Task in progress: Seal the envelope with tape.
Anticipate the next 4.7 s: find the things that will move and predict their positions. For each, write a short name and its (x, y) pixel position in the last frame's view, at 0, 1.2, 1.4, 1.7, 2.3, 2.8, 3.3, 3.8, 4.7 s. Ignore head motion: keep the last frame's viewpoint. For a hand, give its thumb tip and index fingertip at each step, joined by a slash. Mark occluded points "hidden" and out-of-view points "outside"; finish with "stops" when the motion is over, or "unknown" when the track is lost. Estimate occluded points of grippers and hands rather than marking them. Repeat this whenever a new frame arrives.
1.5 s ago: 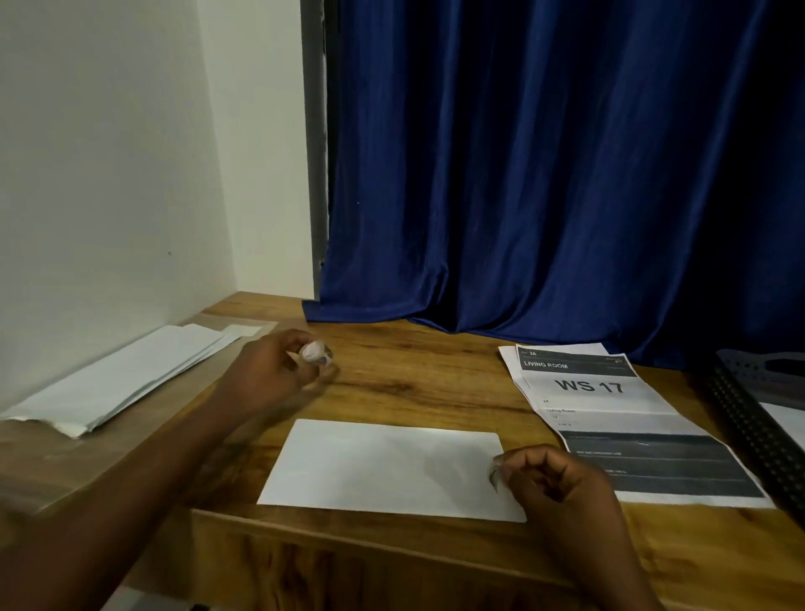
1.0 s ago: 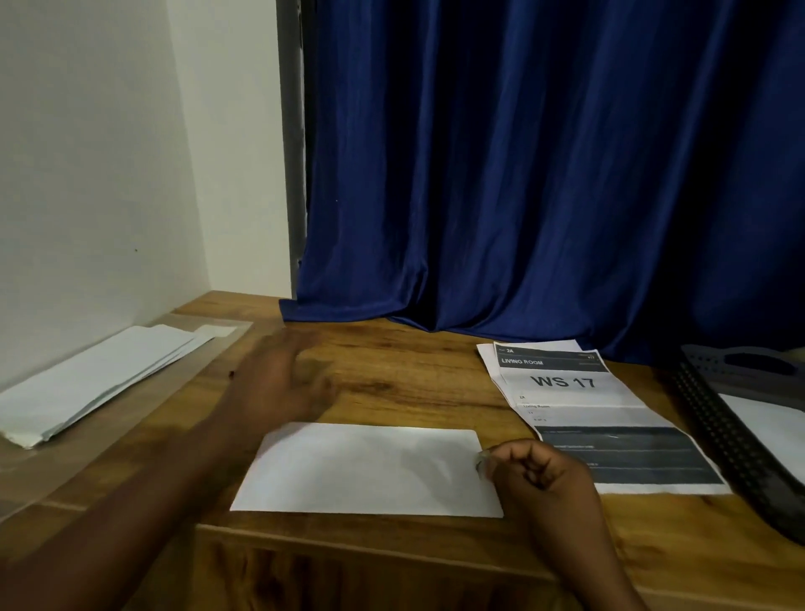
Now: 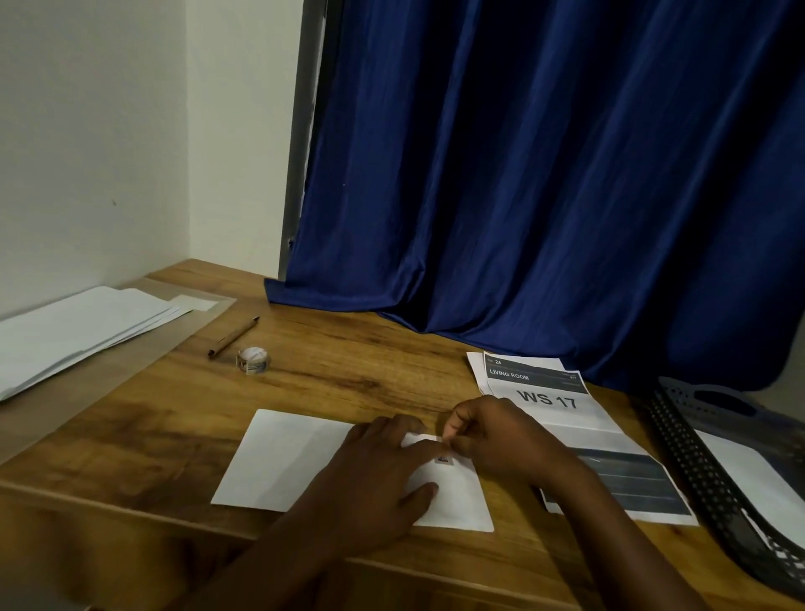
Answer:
white envelope: (355, 469) (355, 469) (355, 469) (355, 469) (355, 469) (355, 469) (353, 465) (374, 468) (801, 389)
stamp-like piece of tape: (444, 455) (442, 459) (443, 459) (445, 455) (444, 459) (444, 454) (444, 454) (470, 469) outside
left hand: (440, 481)/(449, 439) (436, 483)/(453, 452) (436, 484)/(453, 455) (438, 486)/(451, 450) (436, 488)/(449, 456) (438, 488)/(435, 456) (449, 491)/(432, 404) (462, 517)/(451, 418) (496, 493)/(482, 445)
right hand: (444, 441)/(439, 440) (428, 453)/(443, 428) (426, 449)/(442, 427) (427, 438)/(444, 427) (423, 441)/(444, 427) (429, 424)/(444, 431) (434, 412)/(427, 417) (428, 447)/(415, 442) outside

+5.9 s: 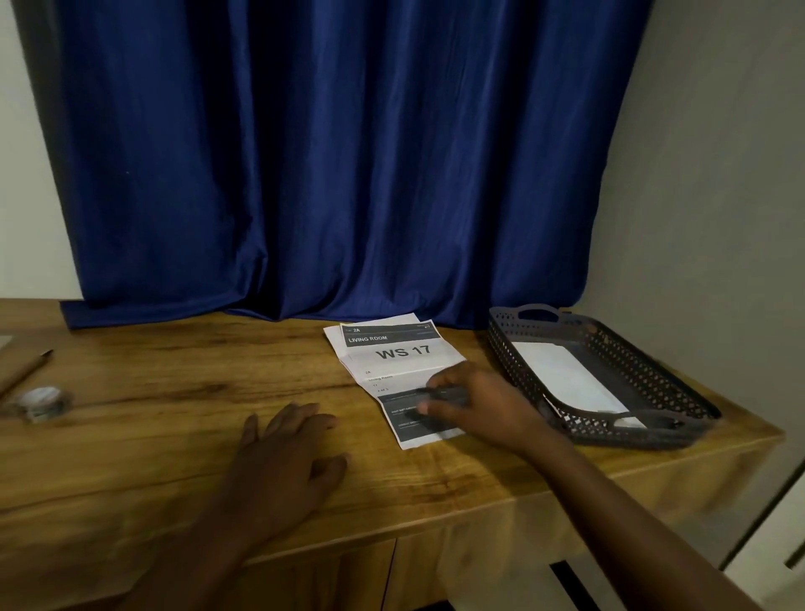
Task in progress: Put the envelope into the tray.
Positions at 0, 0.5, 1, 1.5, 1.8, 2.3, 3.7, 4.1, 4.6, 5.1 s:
printed WS 17 paper sheet: (415, 378) (415, 375) (363, 390) (249, 458) (230, 456) (233, 472) (233, 472) (230, 471) (193, 477) (179, 478)
left hand: (348, 453)/(341, 416) (349, 453)/(341, 414) (344, 441)/(340, 387) (158, 444)/(157, 415) (79, 412)/(19, 366) (215, 465)/(218, 408) (230, 488)/(241, 424) (233, 486)/(243, 424) (232, 487)/(243, 423) (205, 450)/(188, 392)
right hand: (421, 405)/(428, 383) (398, 415)/(409, 407) (303, 375)/(324, 378) (308, 383)/(300, 391) (269, 486)/(271, 458) (240, 444)/(243, 416) (331, 487)/(372, 464) (323, 463)/(352, 439) (240, 546)/(250, 417) (170, 501)/(249, 393)

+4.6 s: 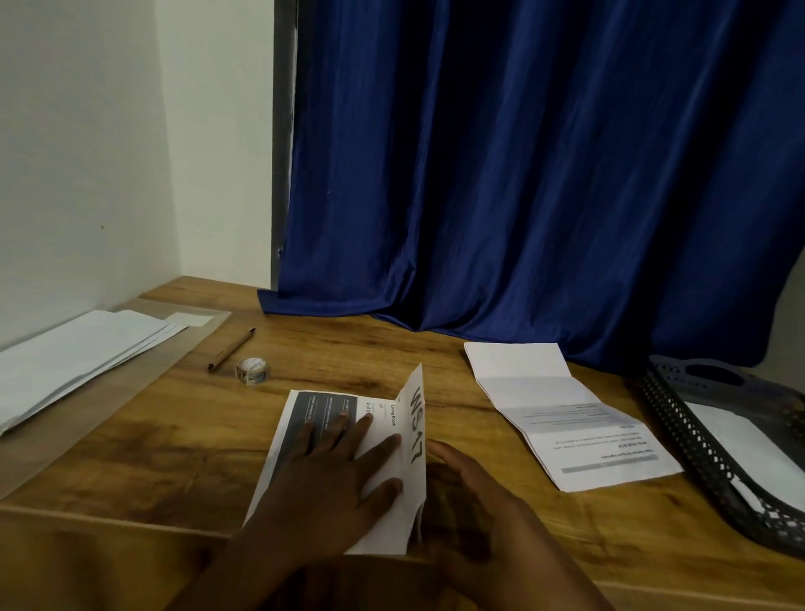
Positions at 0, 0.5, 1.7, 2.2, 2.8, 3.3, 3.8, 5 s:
printed WS 17 paper sheet: (371, 466) (360, 463) (345, 469) (416, 479) (428, 513) (423, 490) (423, 490) (428, 544)
left hand: (399, 484)/(401, 425) (377, 443)/(365, 387) (308, 467)/(322, 442) (357, 587)/(373, 459) (351, 567)/(370, 517) (373, 468)/(350, 398) (406, 497)/(410, 430) (358, 451)/(345, 406)
right hand: (412, 544)/(431, 426) (369, 485)/(421, 401) (286, 593)/(301, 473) (427, 584)/(413, 494) (497, 571)/(479, 520) (473, 477)/(499, 416) (425, 493)/(423, 436) (463, 588)/(457, 545)

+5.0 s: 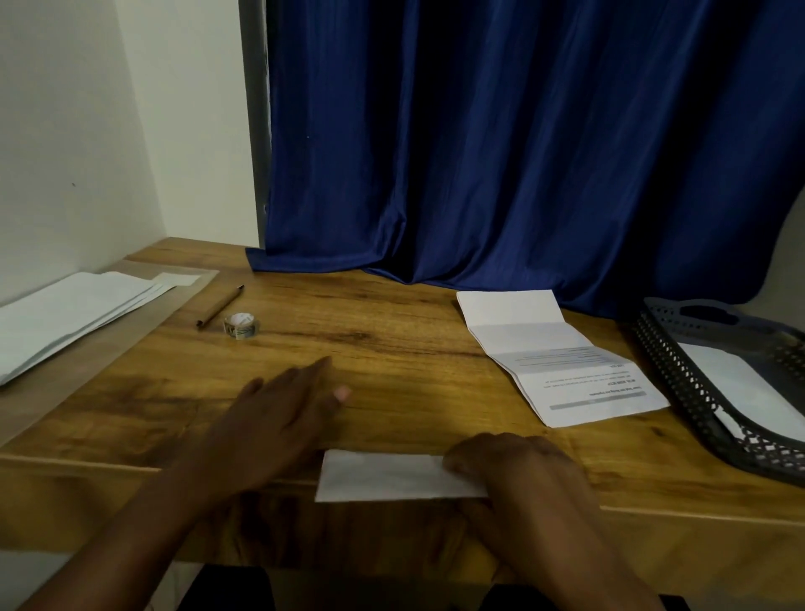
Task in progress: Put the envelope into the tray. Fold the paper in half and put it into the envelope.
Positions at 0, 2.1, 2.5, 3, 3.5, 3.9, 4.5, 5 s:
printed WS 17 paper sheet: (415, 476) hidden (421, 397) (411, 395) (496, 445) stops
white envelope with yellow flap strip: (63, 317) hidden (0, 232) (160, 196) (396, 370) (384, 378) (378, 375) (371, 371)

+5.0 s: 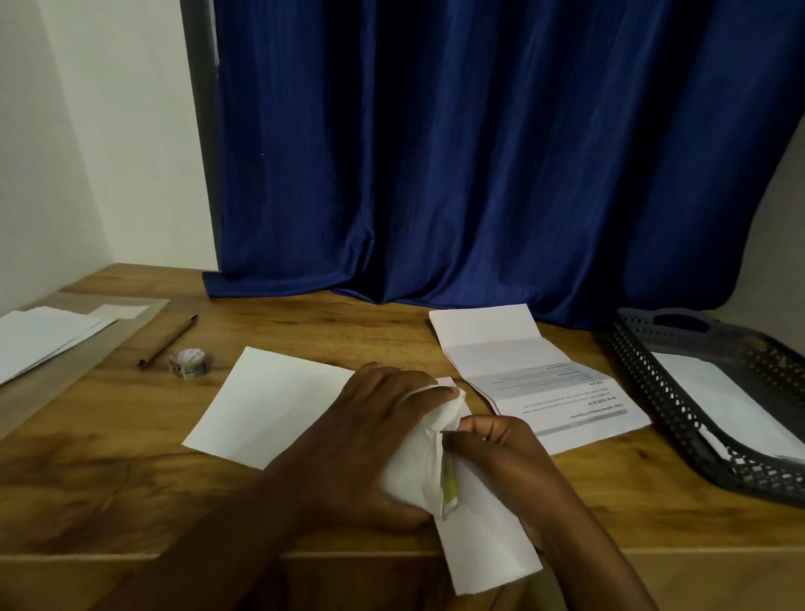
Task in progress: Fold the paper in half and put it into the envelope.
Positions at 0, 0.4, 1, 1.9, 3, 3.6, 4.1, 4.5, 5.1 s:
printed WS 17 paper sheet: (474, 494) (474, 494) (529, 465) (539, 485) (447, 430) (436, 417) hidden hidden hidden
white envelope with yellow flap strip: (330, 425) (334, 427) (307, 411) (299, 411) (289, 406) (293, 407) (297, 405) (301, 405) (297, 435)
left hand: (442, 519)/(453, 386) (441, 519)/(456, 388) (431, 480)/(425, 361) (427, 482)/(421, 362) (420, 469)/(417, 359) (427, 467)/(417, 356) (422, 456)/(415, 356) (428, 463)/(419, 355) (421, 431)/(396, 343)
right hand: (440, 432)/(432, 447) (435, 422)/(430, 446) (509, 420)/(517, 367) (499, 447)/(479, 427) (476, 407)/(505, 365) (430, 408)/(437, 431) (414, 413)/(400, 418) (412, 425)/(393, 435) (405, 422)/(394, 378)

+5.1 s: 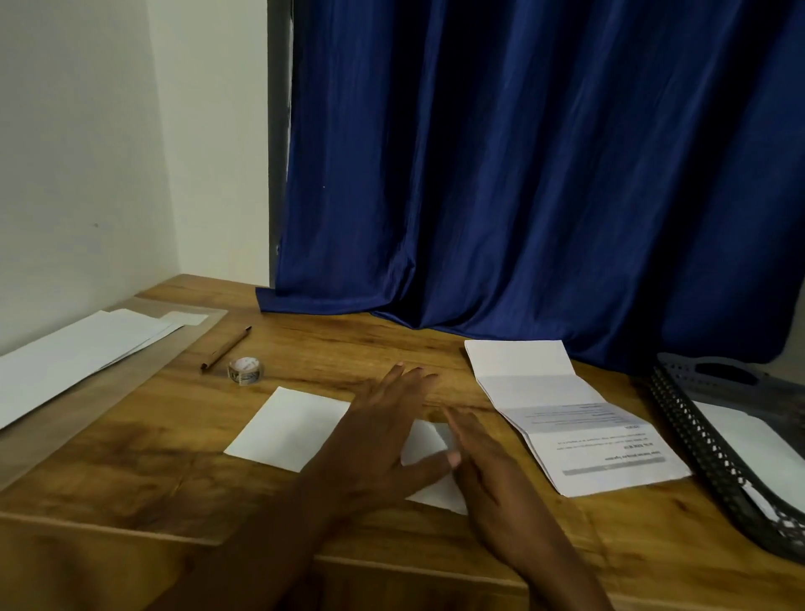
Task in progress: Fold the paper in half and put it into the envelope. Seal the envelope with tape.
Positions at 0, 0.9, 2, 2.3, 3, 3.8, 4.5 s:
small roll of patterned tape: (245, 369) (245, 369) (245, 369) (247, 370) (410, 445) (411, 460) (412, 456)
white envelope with yellow flap strip: (348, 446) (367, 536) (363, 471) stops
left hand: (460, 455)/(438, 369) (247, 578)/(286, 506) (259, 399)/(231, 339) (240, 392)/(268, 350) (417, 470)/(413, 433) (405, 480)/(425, 433) (408, 477)/(420, 428)
right hand: (444, 445)/(435, 402) (461, 580)/(438, 524) (423, 483)/(438, 429) (431, 484)/(443, 445) (469, 438)/(463, 426) (430, 469)/(429, 457) (432, 471)/(430, 462)

